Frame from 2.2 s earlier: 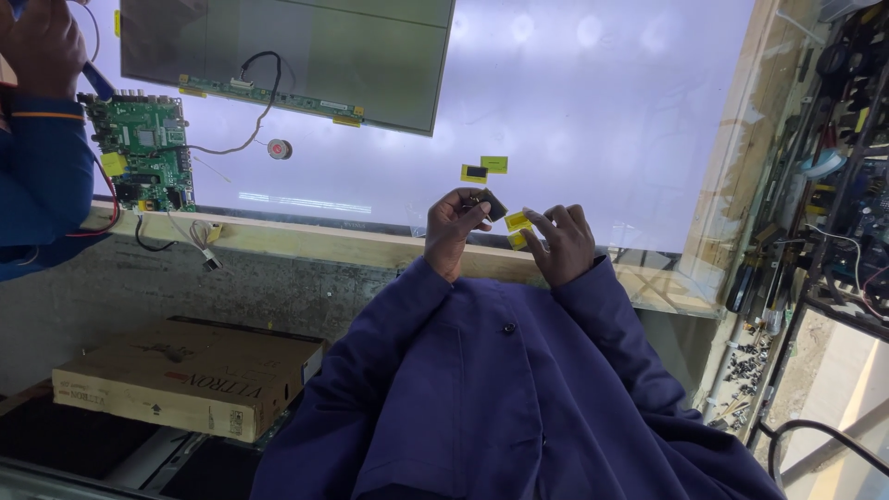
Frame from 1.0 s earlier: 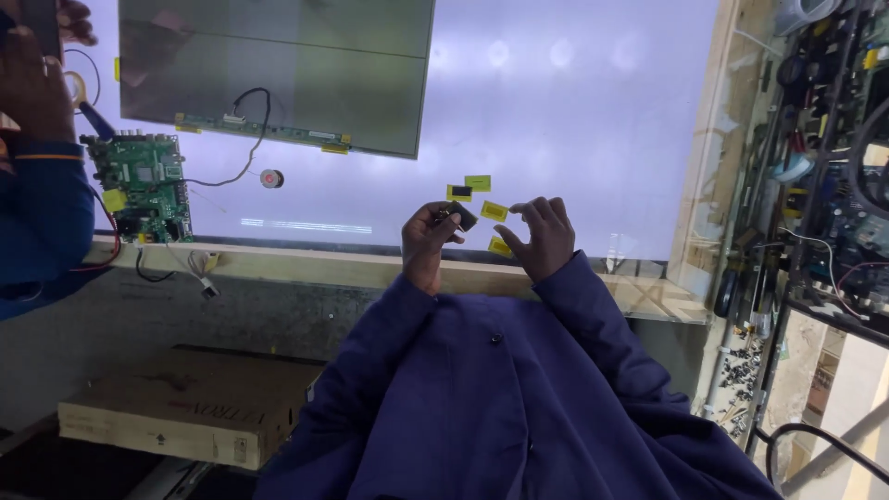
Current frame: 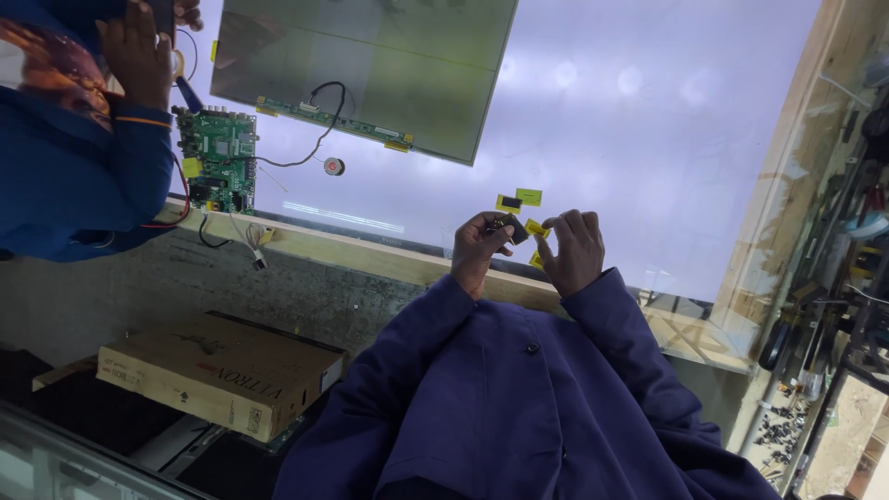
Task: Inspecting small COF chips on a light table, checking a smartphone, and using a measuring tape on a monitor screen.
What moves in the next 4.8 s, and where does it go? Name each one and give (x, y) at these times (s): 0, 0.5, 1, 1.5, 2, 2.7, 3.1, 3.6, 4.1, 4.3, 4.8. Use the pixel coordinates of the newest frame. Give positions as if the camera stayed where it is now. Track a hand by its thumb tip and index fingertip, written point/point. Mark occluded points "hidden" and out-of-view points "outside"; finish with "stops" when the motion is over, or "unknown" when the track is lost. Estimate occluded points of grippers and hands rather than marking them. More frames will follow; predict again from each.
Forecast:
stack of dark and yellow COF chips: (511, 229) (508, 228) (511, 228) (520, 231) (521, 233) (524, 232) (507, 226) (506, 224) (528, 237) stops
yellow COF chip: (536, 260) (536, 260) (536, 260) (536, 260) (536, 260) (536, 260) (536, 260) (539, 267) (533, 237) (531, 233) hidden
left hand: (514, 228)/(511, 220) (510, 226)/(508, 219) (512, 227)/(508, 220) (519, 231)/(517, 224) (528, 236)/(524, 225) (532, 236)/(530, 223) (516, 229)/(513, 220) (511, 225)/(506, 216) (531, 238)/(528, 229) (528, 235)/(525, 225) (534, 243)/(527, 215)
right hand: (541, 237)/(547, 228) (536, 236)/(543, 226) (538, 238)/(541, 231) (547, 232)/(546, 231) (534, 241)/(542, 237) (533, 242)/(544, 237) (542, 248)/(554, 242) (546, 274)/(550, 266) (539, 245)/(541, 237) stops

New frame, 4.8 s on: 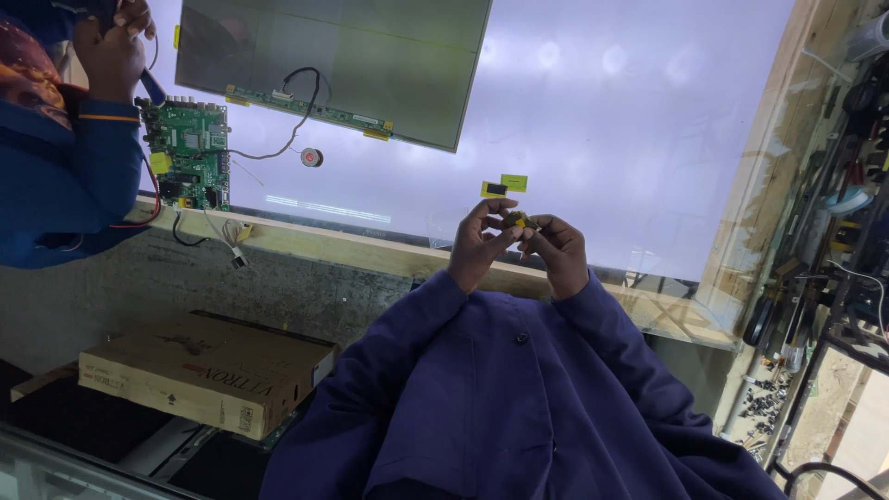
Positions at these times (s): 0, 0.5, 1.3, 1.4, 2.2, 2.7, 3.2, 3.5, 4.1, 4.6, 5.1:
stack of dark and yellow COF chips: (515, 224) (526, 242) (525, 240) (527, 241) (530, 237) (555, 235) (542, 237) (519, 231) (520, 232) (515, 235) (510, 233)
small clear plastic zip bag: hidden (448, 228) (448, 228) (448, 228) (448, 228) (452, 226) (465, 232) (491, 242) (498, 244) stops
left hand: (521, 229)/(513, 201) (532, 263)/(538, 223) (542, 260)/(542, 221) (542, 257)/(543, 224) (546, 249)/(547, 222) (468, 249)/(458, 201) (481, 248)/(473, 210) (514, 253)/(506, 214) (518, 248)/(514, 216) stops
right hand: (525, 230)/(524, 225) (537, 244)/(529, 234) (538, 238)/(533, 238) (538, 238)/(538, 239) (544, 230)/(534, 234) (558, 233)/(549, 235) (547, 237)/(540, 241) (521, 229)/(518, 229) (516, 235)/(518, 235) (514, 226)/(499, 226) (520, 237)/(525, 234)

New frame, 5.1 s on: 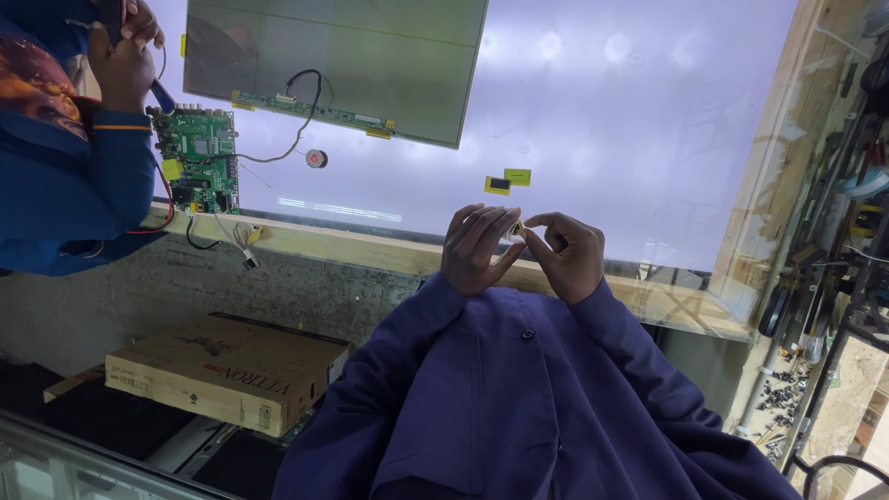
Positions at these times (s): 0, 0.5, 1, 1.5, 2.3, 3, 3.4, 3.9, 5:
stack of dark and yellow COF chips: (515, 226) hidden hidden hidden hidden hidden (489, 241) stops
yellow-green COF chip: (517, 176) (517, 176) (517, 176) (517, 176) (517, 178) (546, 193) (546, 193) (547, 195) (545, 203)
left hand: (525, 239)/(519, 211) (526, 243)/(520, 216) (528, 246)/(522, 220) (528, 247)/(523, 222) (516, 260)/(510, 219) (502, 220)/(500, 191) (484, 208)/(487, 182) (488, 207)/(487, 191) (492, 206)/(494, 196)
right hand: (526, 230)/(530, 227) (526, 228)/(529, 205) (523, 235)/(524, 197) (522, 238)/(528, 187) (527, 186)/(534, 171) (562, 205)/(567, 193) (551, 198)/(560, 183) (548, 199)/(557, 188) (547, 207)/(552, 200)

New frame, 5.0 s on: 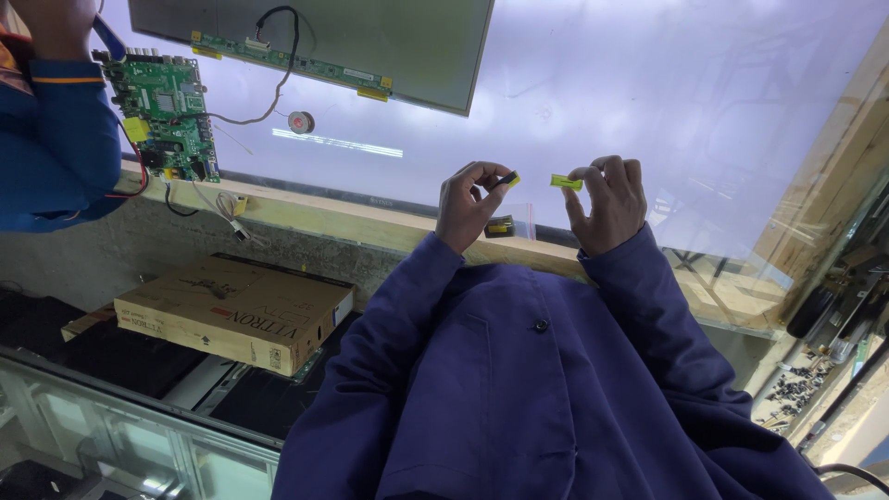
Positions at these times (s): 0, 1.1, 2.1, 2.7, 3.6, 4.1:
yellow COF chip with black pad: (507, 181) (550, 190) (560, 190) (527, 168) (387, 302) (192, 447)
yellow-green COF chip: (565, 182) (564, 188) (565, 192) (534, 168) (419, 276) (223, 408)
left hand: (505, 188)/(507, 177) (547, 191)/(550, 186) (551, 189)/(552, 184) (518, 171)/(517, 167) (396, 283)/(398, 280) (210, 422)/(215, 419)
right hand: (568, 187)/(575, 181) (569, 214)/(575, 181) (584, 223)/(577, 196) (533, 224)/(544, 227) (582, 261)/(579, 251) (269, 392)/(275, 386)

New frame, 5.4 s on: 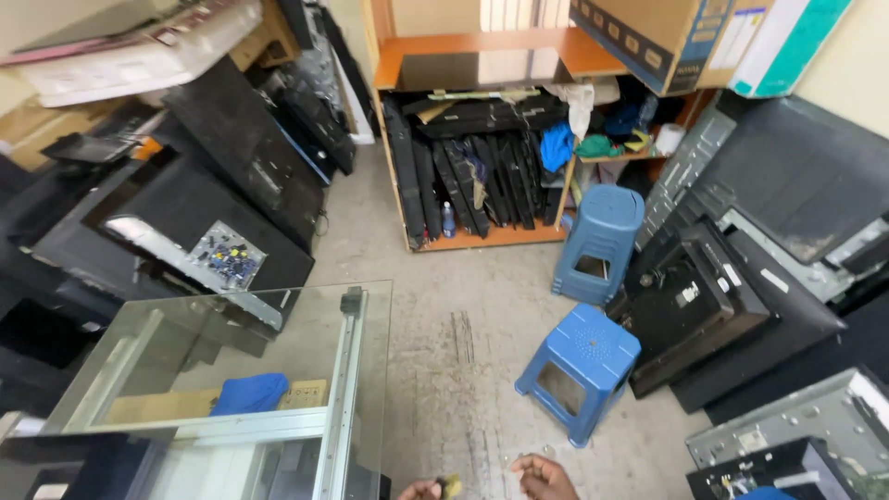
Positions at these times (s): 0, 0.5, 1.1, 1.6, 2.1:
yellow COF chip with black pad: hidden hidden (445, 207) (438, 146) (439, 136)
yellow-green COF chip: hidden hidden (450, 211) (443, 149) (443, 140)
right hand: (522, 467)/(512, 468) (557, 285)/(552, 288) (494, 93)/(496, 91) (491, 79)/(490, 72) (488, 80)/(487, 73)

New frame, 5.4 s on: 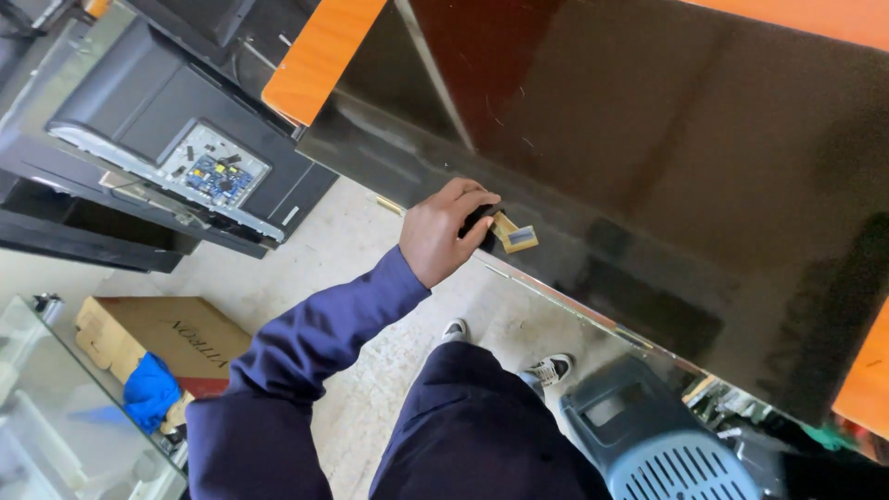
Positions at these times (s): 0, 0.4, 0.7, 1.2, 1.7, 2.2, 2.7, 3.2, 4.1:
black smartphone: hidden (532, 437) (383, 335) (323, 301) (336, 300) (353, 302) (365, 296) (368, 295) (372, 313)
left hand: (491, 224)/(495, 209) (450, 347)/(503, 356) (354, 247)/(402, 275) (320, 213)/(351, 250) (313, 233)/(347, 240) (336, 279)/(363, 233) (332, 298)/(364, 247) (337, 294)/(363, 244) (359, 235)/(367, 213)

